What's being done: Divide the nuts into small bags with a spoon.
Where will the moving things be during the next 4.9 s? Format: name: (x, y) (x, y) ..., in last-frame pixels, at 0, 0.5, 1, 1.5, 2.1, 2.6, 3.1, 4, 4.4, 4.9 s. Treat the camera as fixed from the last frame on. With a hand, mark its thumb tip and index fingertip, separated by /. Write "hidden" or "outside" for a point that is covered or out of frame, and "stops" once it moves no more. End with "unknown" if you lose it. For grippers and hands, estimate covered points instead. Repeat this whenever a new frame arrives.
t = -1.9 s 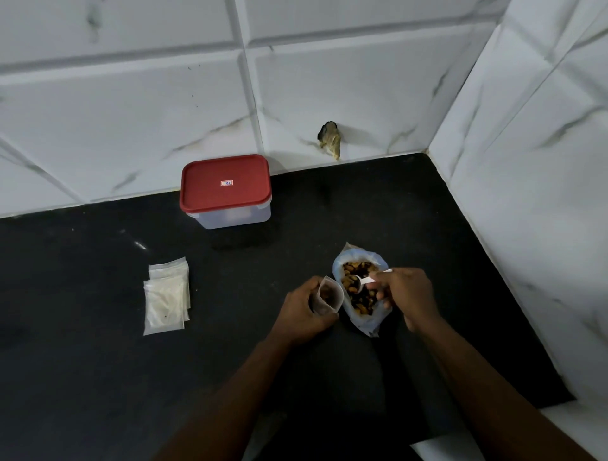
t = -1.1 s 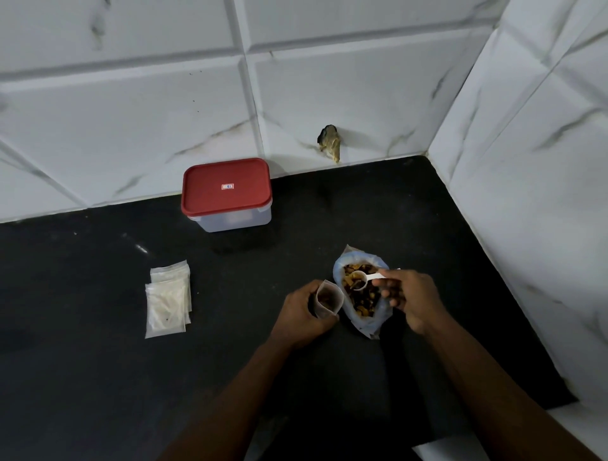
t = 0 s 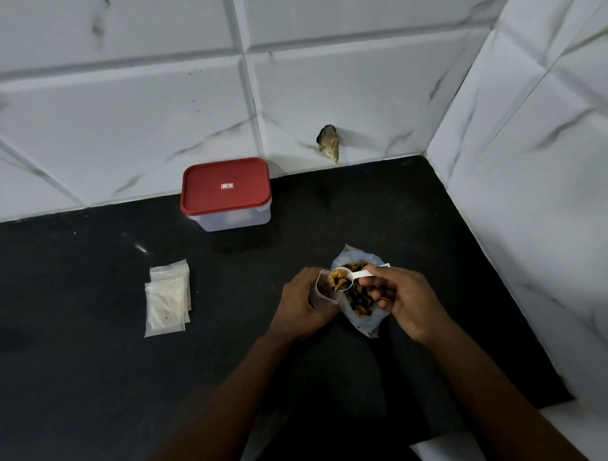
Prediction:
white plastic measuring spoon: (355, 275) (341, 288) (340, 295) (341, 294) (346, 294) (344, 294) (358, 277) (362, 276) (354, 279) (358, 282)
left hand: (341, 299)/(335, 276) (340, 302)/(337, 282) (339, 304)/(335, 285) (339, 304)/(336, 285) (338, 305)/(333, 286) (338, 305)/(333, 285) (335, 307)/(332, 284) stops
right hand: (372, 270)/(362, 274) (342, 294)/(340, 290) (347, 303)/(343, 293) (348, 304)/(345, 293) (348, 301)/(349, 289) (350, 297)/(349, 290) (369, 278)/(366, 275) (366, 278)/(367, 271) (357, 285)/(354, 276) (360, 283)/(362, 275)

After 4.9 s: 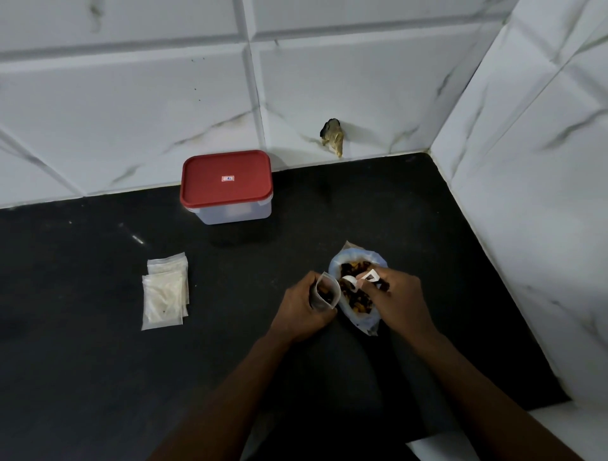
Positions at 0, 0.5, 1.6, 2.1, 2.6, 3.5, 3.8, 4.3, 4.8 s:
white plastic measuring spoon: (359, 279) (363, 279) (362, 268) (362, 268) (358, 277) (345, 288) (353, 282) (358, 280) (341, 287)
left hand: (334, 309)/(332, 283) (333, 313)/(334, 286) (335, 306)/(334, 283) (338, 307)/(339, 284) (343, 303)/(339, 280) (350, 291)/(339, 276) stops
right hand: (361, 280)/(363, 273) (372, 276)/(371, 278) (375, 265)/(365, 270) (375, 265)/(366, 269) (369, 273)/(365, 270) (355, 299)/(351, 284) (361, 290)/(361, 284) (366, 288)/(369, 287) (352, 300)/(347, 288)

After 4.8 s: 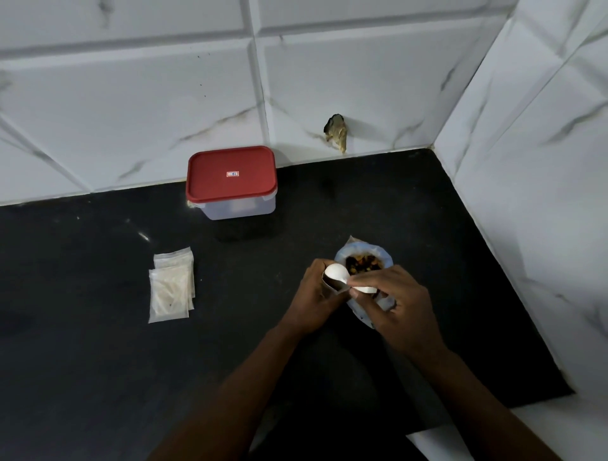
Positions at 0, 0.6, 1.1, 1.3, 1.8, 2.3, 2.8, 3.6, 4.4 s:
white plastic measuring spoon: (346, 279) (348, 284) (376, 262) (381, 264) (373, 271) stops
left hand: (355, 287)/(342, 270) (354, 286)/(344, 271) (346, 292)/(337, 271) (344, 295)/(335, 271) (339, 301)/(332, 277) (345, 300)/(336, 279) (342, 305)/(335, 269) stops
right hand: (357, 292)/(351, 281) (358, 292)/(352, 281) (385, 267)/(392, 249) (397, 260)/(394, 253) (378, 269)/(378, 262) (380, 262)/(379, 260) (382, 262)/(380, 261) (385, 266)/(381, 265) (391, 267)/(385, 267)

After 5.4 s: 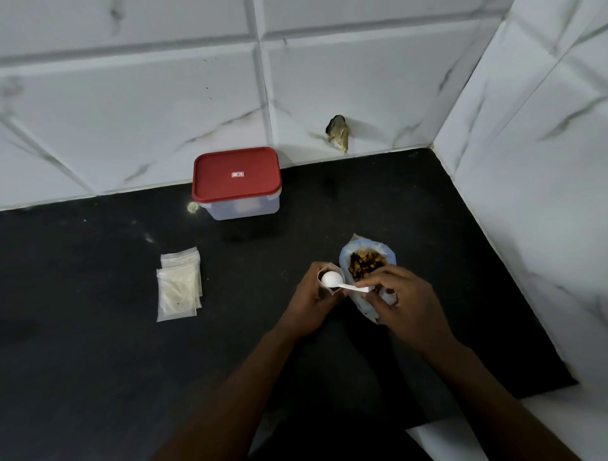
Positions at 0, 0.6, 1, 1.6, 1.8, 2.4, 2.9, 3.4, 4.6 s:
white plastic measuring spoon: (344, 285) (356, 271) (379, 265) (368, 282) stops
small clear zip bag with nuts: (329, 281) (329, 278) (328, 279) (323, 287) (321, 290) (295, 304) (257, 306) (241, 300) (239, 293)
left hand: (345, 290)/(338, 270) (348, 284)/(341, 267) (345, 289)/(337, 270) (335, 304)/(329, 273) (332, 304)/(327, 277) (291, 307)/(293, 291) (251, 298)/(252, 299) (234, 292)/(235, 291) (234, 285)/(233, 279)
right hand: (367, 291)/(359, 281) (379, 278)/(380, 264) (396, 277)/(399, 264) (374, 300)/(374, 280) (349, 299)/(354, 280) (310, 297)/(306, 291) (265, 300)/(268, 294) (247, 288)/(248, 287) (255, 278)/(254, 278)

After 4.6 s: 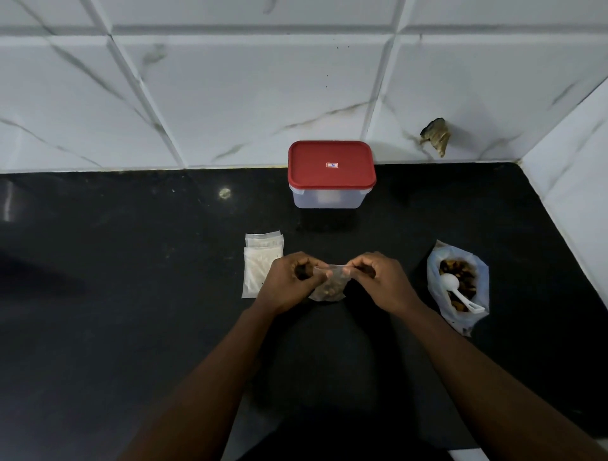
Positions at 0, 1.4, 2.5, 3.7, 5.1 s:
small clear zip bag with nuts: (330, 282) (330, 277) (326, 263) (320, 242) (318, 234)
small empty clear zip bag: (259, 271) (259, 271) (259, 271) (259, 271) (275, 262)
left hand: (325, 274)/(324, 268) (317, 268)/(318, 266) (308, 250)/(311, 250) (296, 236)/(297, 228) (271, 248)/(257, 238)
right hand: (347, 270)/(345, 270) (338, 266)/(337, 265) (347, 249)/(345, 248) (341, 236)/(341, 224) (286, 255)/(293, 242)

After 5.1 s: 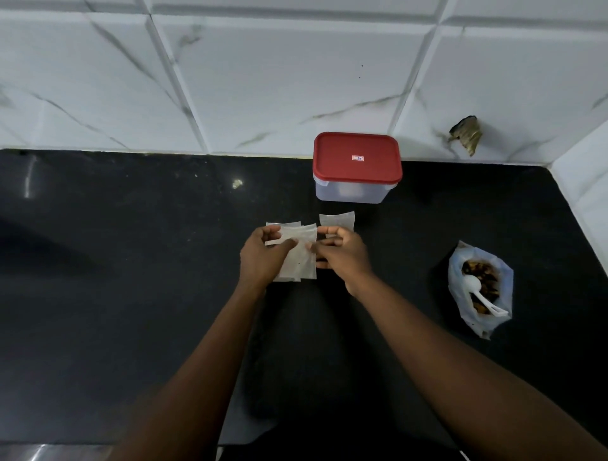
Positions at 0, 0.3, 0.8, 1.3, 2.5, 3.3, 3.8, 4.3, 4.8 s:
white plastic measuring spoon: (482, 296) (482, 296) (482, 296) (482, 296) (482, 296) (482, 296) (482, 296) (483, 296) (486, 284)
small empty clear zip bag: (296, 252) (328, 243) (386, 226) (454, 252) (544, 235) (556, 248) (582, 267) (607, 278) outside
left hand: (293, 238)/(278, 227) (331, 234)/(314, 223) (369, 252)/(350, 212) (400, 273)/(389, 221) (419, 262)/(416, 235) (428, 270)/(413, 240) (465, 286)/(437, 252) (480, 293)/(453, 261) (485, 300)/(471, 265)
right hand: (308, 245)/(315, 233) (330, 244)/(330, 232) (372, 228)/(367, 226) (391, 247)/(398, 237) (421, 258)/(419, 253) (436, 268)/(434, 266) (497, 278)/(498, 266) (492, 318)/(499, 300) (506, 291)/(503, 282)

